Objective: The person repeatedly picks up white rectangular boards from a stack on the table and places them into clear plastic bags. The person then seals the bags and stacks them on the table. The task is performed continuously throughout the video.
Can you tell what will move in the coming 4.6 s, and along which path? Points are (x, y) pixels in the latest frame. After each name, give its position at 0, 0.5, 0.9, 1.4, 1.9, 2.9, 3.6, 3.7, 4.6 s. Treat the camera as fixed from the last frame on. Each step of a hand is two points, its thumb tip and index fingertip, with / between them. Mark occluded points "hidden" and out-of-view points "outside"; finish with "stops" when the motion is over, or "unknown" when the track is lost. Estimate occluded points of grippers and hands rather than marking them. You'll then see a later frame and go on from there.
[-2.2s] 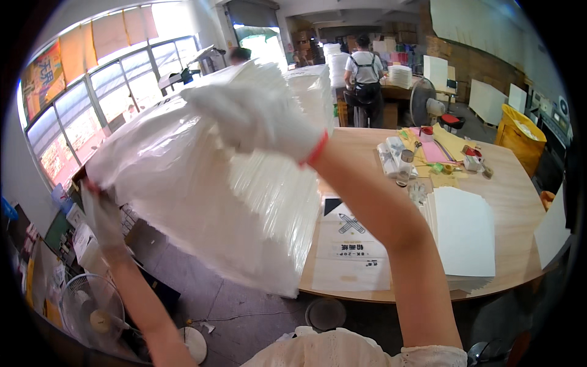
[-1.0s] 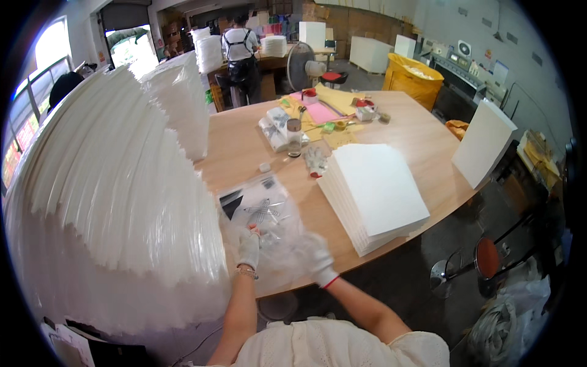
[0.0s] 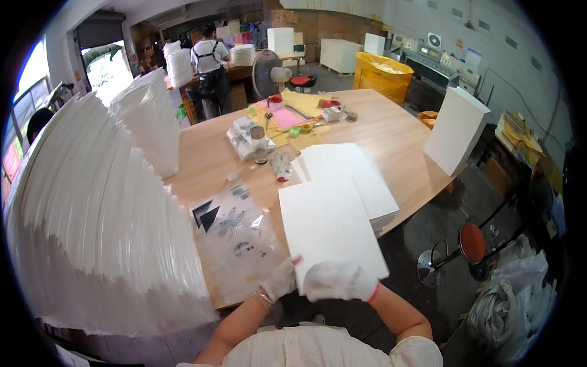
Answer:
clear printed plastic bag: (240, 237) (241, 245) (245, 236) (249, 225) (261, 261) hidden hidden hidden hidden
white rectangular board: (330, 231) (323, 243) (282, 256) (269, 274) (261, 256) hidden hidden hidden hidden
clear printed plastic bag: hidden hidden (222, 262) (222, 262) (222, 262) (222, 262) (239, 235) (239, 238) (241, 227)
left hand: (302, 259)/(310, 255) (290, 281)/(279, 253) (297, 272)/(295, 258) (230, 265)/(225, 258) (242, 322)/(241, 322) unknown
right hand: (327, 268)/(320, 258) (318, 277)/(319, 266) (300, 271)/(301, 263) (293, 245)/(294, 234) (320, 299)/(317, 283) unknown

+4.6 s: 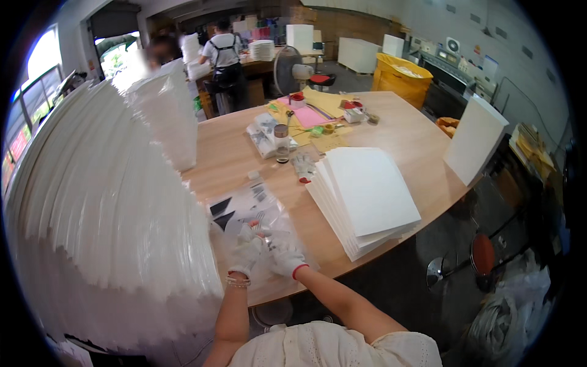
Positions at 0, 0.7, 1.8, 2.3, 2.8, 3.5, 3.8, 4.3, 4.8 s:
clear printed plastic bag: (257, 231) (262, 239) (260, 239) (256, 229) (279, 266) (283, 269) (92, 262) hidden hidden
white rectangular board: (371, 190) (374, 202) (309, 269) (289, 268) (287, 281) (281, 262) (69, 205) hidden hidden
clear printed plastic bag: hidden hidden (234, 221) (234, 221) (234, 221) (234, 221) (234, 221) (234, 221) (250, 242)
left hand: (261, 233)/(260, 226) (335, 261)/(342, 258) (315, 267)/(314, 254) (265, 268)/(267, 255) (263, 325)/(260, 322) (283, 306)/(280, 305) unknown
right hand: (273, 257)/(274, 250) (355, 238)/(358, 234) (322, 284)/(328, 274) (309, 236)/(308, 229) (333, 296)/(333, 285) (315, 292)/(308, 290) (238, 202)/(217, 182) (42, 137)/(43, 179) (305, 282)/(303, 289)

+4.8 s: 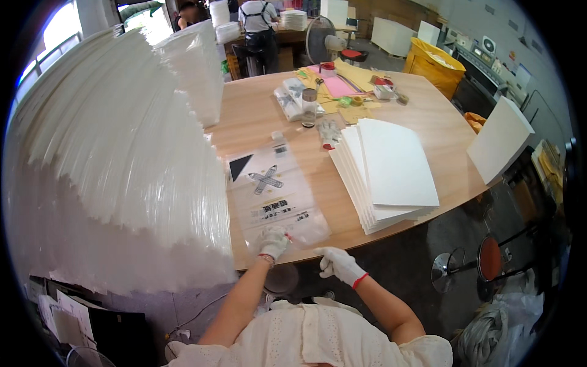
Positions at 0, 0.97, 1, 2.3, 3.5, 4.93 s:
clear printed plastic bag: (273, 200) (276, 198) (279, 197) (276, 197) (301, 224) hidden
white rectangular board: (399, 163) (399, 163) (405, 161) (320, 235) (301, 214) hidden
left hand: (287, 236)/(284, 236) (276, 203)/(267, 187) (277, 203)/(267, 188) (326, 234)/(324, 222) (268, 285)/(267, 284) (268, 271)/(268, 264)
right hand: (322, 249)/(318, 256) (348, 207)/(347, 191) (360, 204)/(362, 186) (333, 246)/(336, 239) (349, 274)/(355, 257) (292, 222)/(282, 216)

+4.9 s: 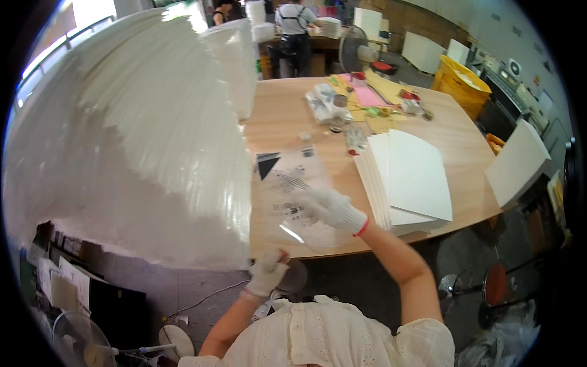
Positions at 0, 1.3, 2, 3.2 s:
clear printed plastic bag: (293, 200) (290, 193) (301, 195) (313, 195)
white rectangular board: (419, 174) (419, 174) (385, 225) (321, 233)
left hand: (276, 262)/(276, 256) (298, 203)/(294, 191) (351, 245)/(354, 239) (298, 221)/(299, 212)
right hand: (306, 213)/(296, 207) (321, 224)/(316, 215) (399, 245)/(391, 245) (350, 212)/(354, 210)

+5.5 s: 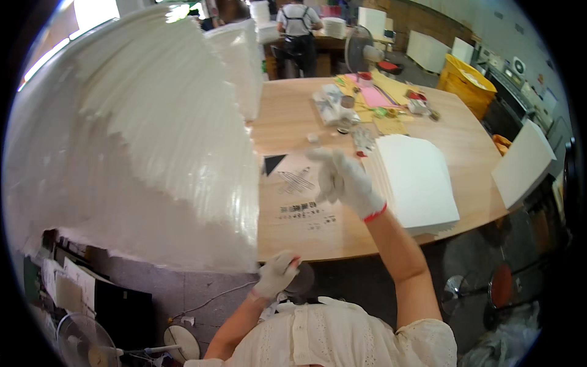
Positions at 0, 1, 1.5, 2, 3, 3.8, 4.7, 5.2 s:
clear printed plastic bag: (299, 202) (306, 190) (313, 205) (311, 197) (314, 193) (318, 227) (46, 116) hidden
white rectangular board: (418, 181) (418, 181) (426, 177) (395, 233) (327, 239) (323, 213) (58, 85) hidden
left hand: (293, 263)/(291, 260) (314, 191)/(312, 183) (331, 225)/(326, 212) (353, 265)/(352, 245) (298, 223)/(304, 221) (280, 273)/(280, 272) unknown
right hand: (344, 153)/(308, 157) (308, 222)/(311, 214) (405, 216)/(411, 204) (410, 248)/(400, 245) (356, 212)/(359, 214) (361, 284)/(361, 271) (73, 22)/(104, 49) (349, 194)/(329, 194)

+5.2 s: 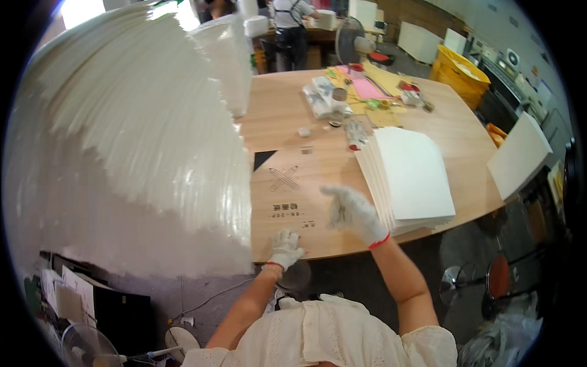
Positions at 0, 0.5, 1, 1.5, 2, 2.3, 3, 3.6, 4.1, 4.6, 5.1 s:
clear printed plastic bag: (286, 197) (286, 194) (284, 183) (302, 186) (316, 195) (311, 191) (314, 193) (313, 185) (318, 238) (322, 219) (84, 110)
white rectangular board: (415, 174) (415, 174) (415, 174) (415, 174) (417, 174) (409, 191) (370, 222) (324, 234) (318, 234) (322, 212) outside
left hand: (301, 247)/(295, 240) (294, 230)/(288, 231) (291, 194)/(294, 198) (305, 196)/(307, 191) (320, 209)/(315, 195) (367, 233)/(374, 232) (319, 205)/(311, 187) (300, 222)/(302, 214) (285, 286)/(283, 287) (297, 253)/(300, 253) unknown
right hand: (344, 193)/(323, 193) (315, 257)/(311, 262) (322, 212)/(327, 209) (309, 222)/(315, 208) (399, 206)/(406, 187) (390, 230)/(393, 225) (377, 264)/(380, 252) (353, 207)/(355, 205) (353, 291)/(352, 275) (361, 243)/(356, 242) (304, 62)/(286, 37)

